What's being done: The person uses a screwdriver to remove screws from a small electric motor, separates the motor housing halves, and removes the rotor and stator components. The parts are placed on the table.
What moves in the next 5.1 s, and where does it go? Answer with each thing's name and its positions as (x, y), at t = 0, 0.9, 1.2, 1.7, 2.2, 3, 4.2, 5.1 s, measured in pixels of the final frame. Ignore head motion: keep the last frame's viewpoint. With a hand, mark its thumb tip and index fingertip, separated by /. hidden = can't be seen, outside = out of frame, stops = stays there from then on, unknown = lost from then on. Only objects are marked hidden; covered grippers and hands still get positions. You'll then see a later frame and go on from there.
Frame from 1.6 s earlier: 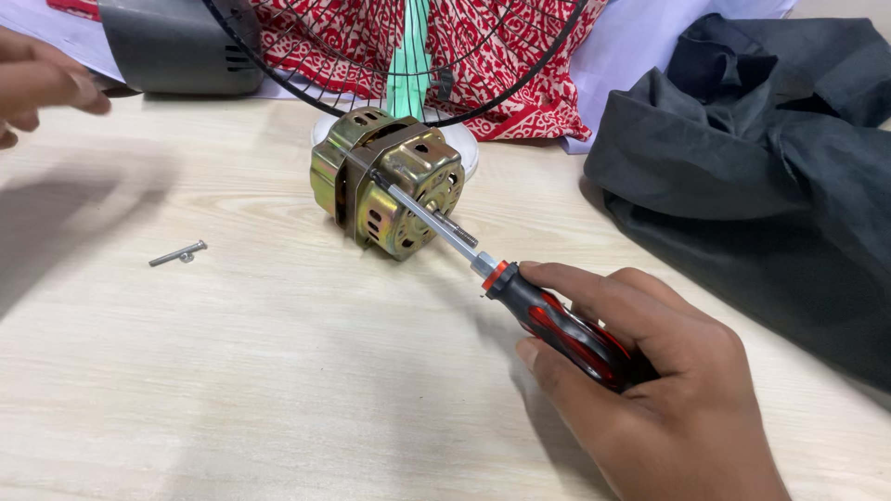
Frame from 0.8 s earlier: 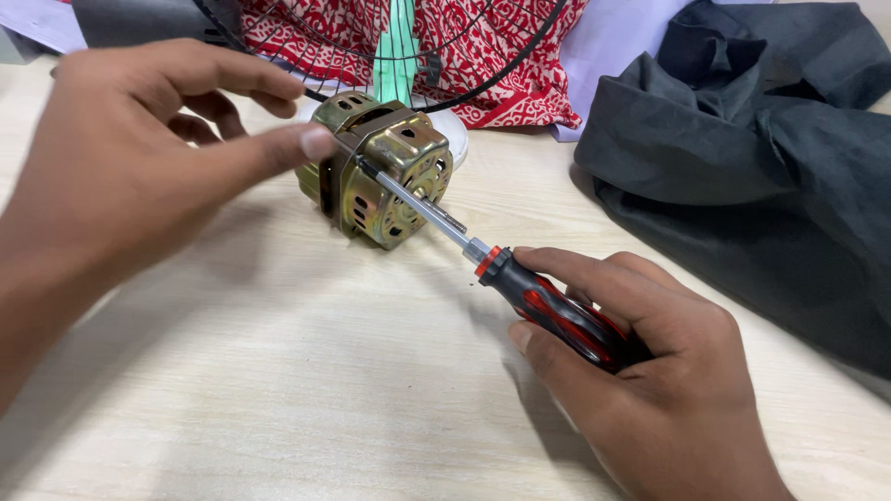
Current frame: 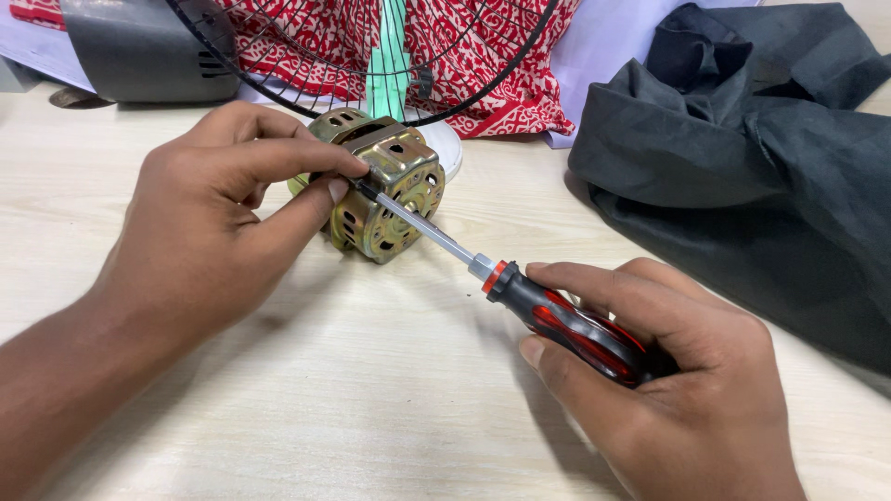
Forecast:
red and black screwdriver: (511, 288) (532, 285) (547, 283) (571, 278) (548, 285) (535, 302) (498, 332) (588, 203)
long silver bolt: (354, 181) (363, 178) (370, 175) (341, 145) (150, 239) (156, 246) hidden (132, 228)
left hand: (331, 193)/(352, 168) (363, 188)/(365, 177) (374, 185)/(375, 170) (332, 161)/(336, 139) (147, 256)/(144, 237) (155, 262)/(153, 248) (200, 57)/(205, 43) (358, 220)/(331, 160)
right hand: (537, 353)/(539, 282) (558, 347)/(569, 274) (572, 337)/(584, 268) (584, 337)/(605, 264) (570, 340)/(593, 276) (557, 358)/(571, 296) (557, 367)/(526, 316) (619, 259)/(628, 214)

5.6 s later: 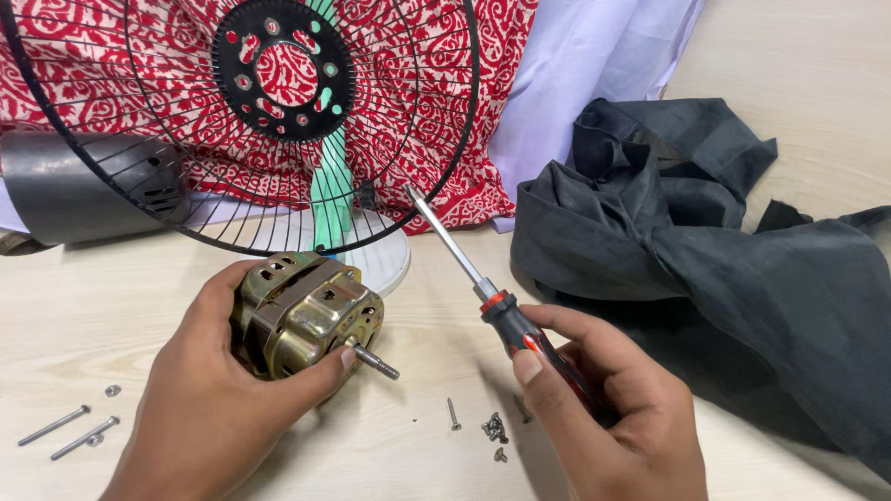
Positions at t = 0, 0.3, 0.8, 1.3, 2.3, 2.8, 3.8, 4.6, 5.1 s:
red and black screwdriver: (505, 317) (480, 338) (474, 343) (473, 340) (476, 342) (476, 345) (456, 361) (426, 399) (432, 417)
brass-coloured electric motor: (306, 317) (306, 322) (310, 353) (280, 351) (264, 322) (263, 330) (271, 321) stops
left hand: (345, 357)/(268, 270) (353, 357)/(260, 263) (362, 367)/(276, 309) (304, 367)/(220, 319) (301, 331)/(239, 269) (303, 373)/(219, 293) (238, 338)/(201, 308) (243, 340)/(207, 318) (238, 344)/(203, 302)
right hand: (526, 366)/(532, 324) (502, 383)/(512, 349) (497, 390)/(508, 350) (497, 388)/(511, 347) (504, 394)/(514, 349) (500, 396)/(512, 354) (486, 414)/(499, 362) (462, 447)/(460, 384) (467, 457)/(461, 395)

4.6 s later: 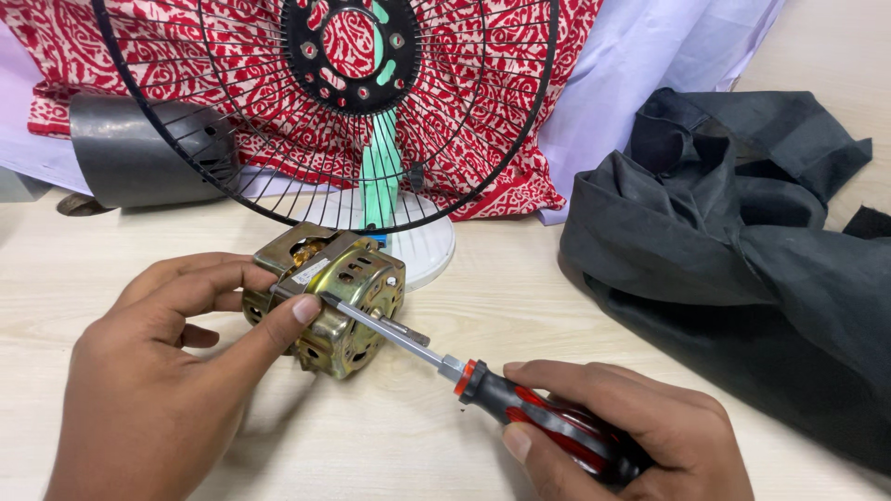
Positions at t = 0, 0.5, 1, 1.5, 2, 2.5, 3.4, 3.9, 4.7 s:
red and black screwdriver: (484, 388) (490, 407) (497, 390) (487, 379) (488, 380) (496, 387) (504, 391) (498, 394) (503, 389)
long silver bolt: (294, 289) (294, 289) (294, 289) (302, 292) (303, 292) (308, 295) stops
left hand: (303, 314)/(269, 291) (299, 318)/(267, 275) (302, 319)/(273, 277) (305, 314)/(277, 277) (302, 316)/(283, 279) (272, 309)/(281, 276) (287, 306)/(288, 275) (278, 306)/(284, 275) (331, 330)/(280, 290)
right hand: (522, 440)/(522, 376) (526, 451)/(521, 386) (532, 434)/(529, 368) (517, 436)/(514, 372) (523, 426)/(512, 377) (536, 419)/(533, 377) (555, 405)/(548, 381) (556, 389)/(547, 405) (552, 412)/(553, 405)

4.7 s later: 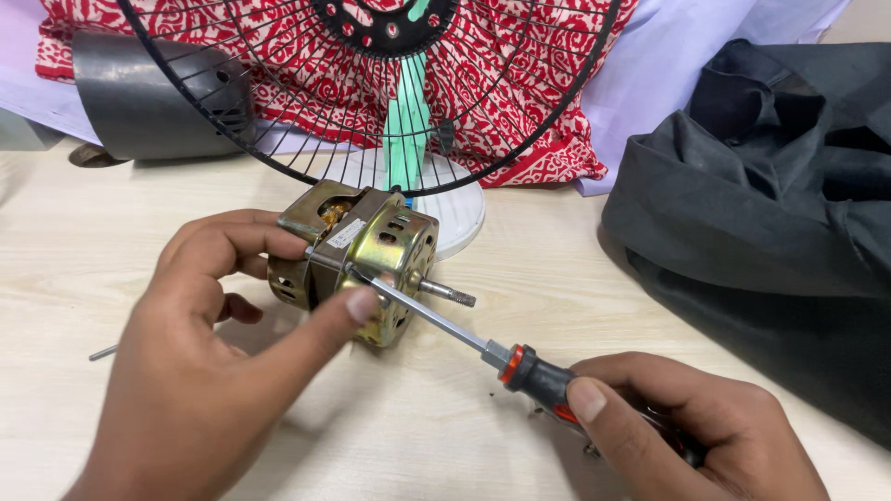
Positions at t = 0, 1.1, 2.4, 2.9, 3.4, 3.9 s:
brass-coloured electric motor: (354, 262) (363, 262) (368, 262) stops
left hand: (349, 307)/(293, 260) (283, 270)/(297, 227) (291, 266)/(305, 229) stops
right hand: (588, 405)/(588, 396) (568, 422)/(576, 395) (595, 428)/(597, 354) (595, 414)/(583, 369) (589, 441)/(582, 343) (594, 420)/(582, 361)

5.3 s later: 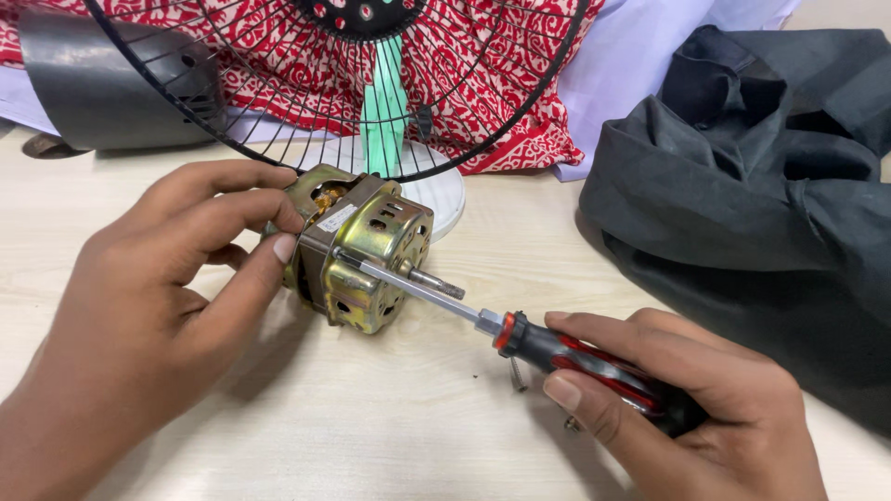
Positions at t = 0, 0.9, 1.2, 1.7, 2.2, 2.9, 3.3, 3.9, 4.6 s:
long silver bolt: (319, 246) (309, 242) (312, 243) (324, 247) (324, 247) (335, 246) (336, 244) (325, 237) (323, 239)
right hand: (557, 393)/(562, 327) (545, 398)/(547, 334) (559, 400)/(567, 313) (554, 394)/(571, 343) (558, 390)/(555, 344) (580, 386)/(567, 341) (599, 402)/(584, 334) (578, 391)/(580, 344) (549, 403)/(555, 319)

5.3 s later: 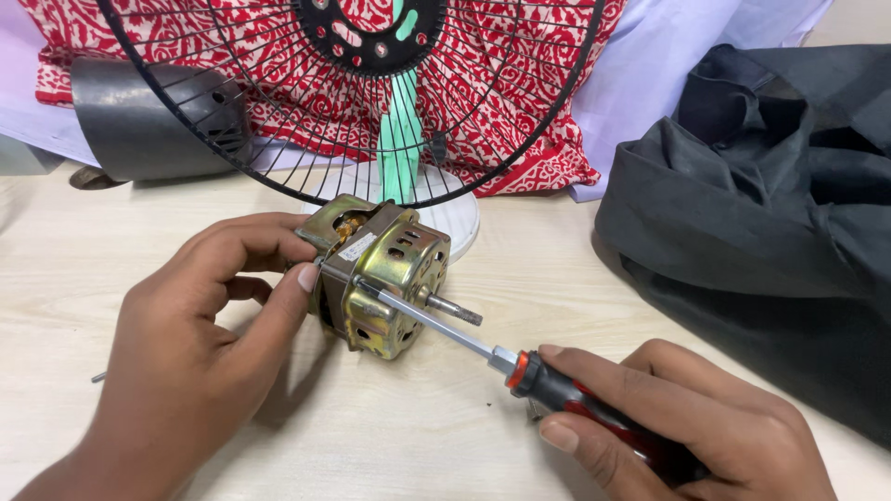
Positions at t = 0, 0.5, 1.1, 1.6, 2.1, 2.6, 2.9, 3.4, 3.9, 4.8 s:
red and black screwdriver: (540, 381) (536, 385) (537, 378) (528, 380) (533, 390) (538, 387) (525, 383) (519, 387) (534, 376) (525, 377)
long silver bolt: (340, 274) (338, 274) (335, 275) (330, 274) (336, 275) (338, 278) (330, 275) (322, 284) (334, 262) (328, 269)
left hand: (309, 282)/(306, 250) (305, 285)/(311, 248) (302, 283)/(308, 245) (298, 280)/(303, 246) (301, 280)/(308, 245) (304, 281)/(311, 248) (297, 279)/(306, 251) (291, 275)/(299, 247) (302, 270)/(304, 235) (297, 277)/(302, 234)
right hand: (562, 438)/(560, 352) (591, 415)/(571, 367) (583, 451)/(574, 360) (591, 444)/(564, 358) (633, 450)/(582, 378) (601, 460)/(563, 361) (583, 459)/(554, 365) (582, 451)/(554, 361) (567, 441)/(564, 378) (579, 425)/(570, 382)

